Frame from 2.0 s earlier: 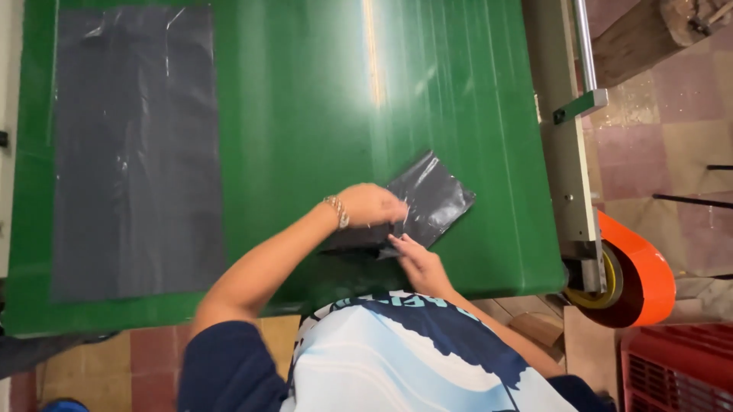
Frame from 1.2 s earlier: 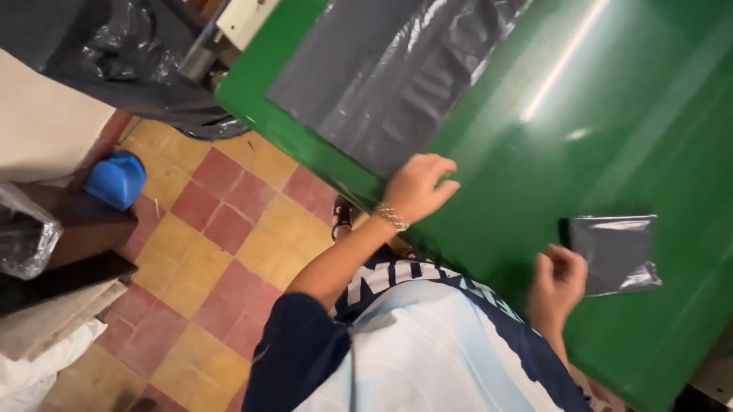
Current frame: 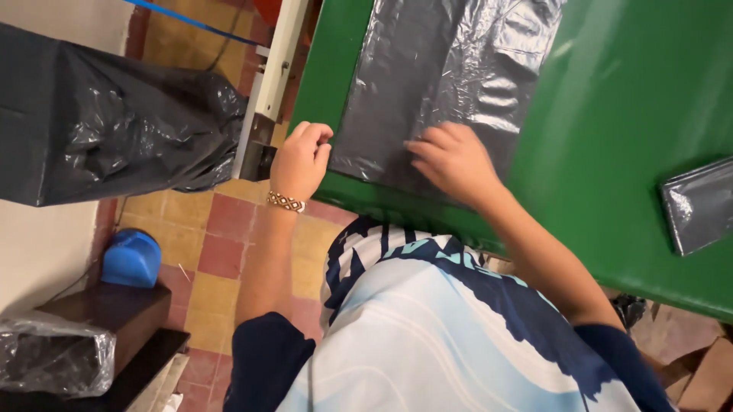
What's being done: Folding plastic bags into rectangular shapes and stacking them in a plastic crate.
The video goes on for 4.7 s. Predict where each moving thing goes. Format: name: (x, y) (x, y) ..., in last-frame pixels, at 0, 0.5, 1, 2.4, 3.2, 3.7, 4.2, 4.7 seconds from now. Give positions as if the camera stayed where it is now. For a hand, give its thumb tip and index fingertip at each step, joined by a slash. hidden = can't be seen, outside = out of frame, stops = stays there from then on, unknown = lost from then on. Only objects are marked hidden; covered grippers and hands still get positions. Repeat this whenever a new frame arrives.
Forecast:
dark gray plastic bag: (447, 86) (454, 76) (462, 72) (466, 68) (469, 69) (462, 72) (483, 38) (524, 36)
left hand: (328, 147)/(329, 137) (344, 150)/(334, 146) (339, 109)/(346, 110) (365, 118)/(355, 146) (345, 169)/(346, 145) (366, 181)/(366, 156) (365, 153)/(360, 150) (427, 59)/(422, 51)
right hand: (412, 162)/(413, 150) (357, 134)/(360, 134) (362, 135)/(368, 135) (369, 79)/(372, 33) (392, 77)/(399, 19) (464, 209)/(470, 171) (489, 165)/(492, 161) (561, 108)/(555, 100)

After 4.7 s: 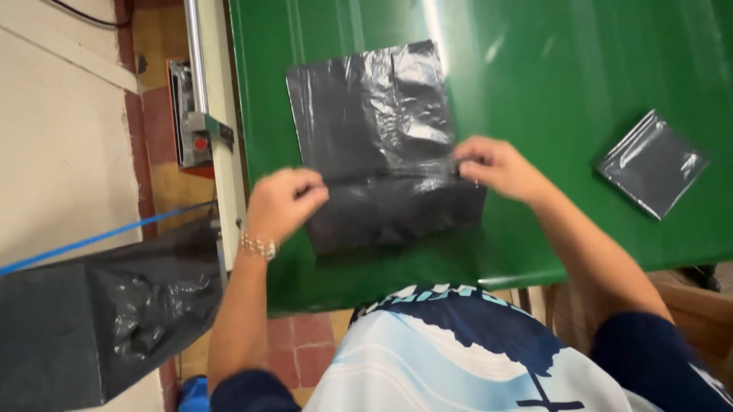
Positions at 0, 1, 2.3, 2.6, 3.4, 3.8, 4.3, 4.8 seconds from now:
dark gray plastic bag: (384, 149) (380, 109) (377, 155) (382, 162) (418, 181) (428, 185) (675, 167) (677, 186)
left hand: (328, 190)/(323, 185) (331, 203)/(322, 192) (275, 123)/(315, 124) (324, 187)/(304, 162) (375, 148)/(378, 169) (411, 166)/(404, 161) (641, 144)/(633, 136) (644, 163)/(638, 151)
right hand: (457, 167)/(451, 161) (454, 176)/(469, 156) (449, 159)/(446, 154) (452, 187)/(448, 178) (435, 211)/(429, 211) (441, 196)/(434, 195) (690, 182)/outside (701, 205)/outside

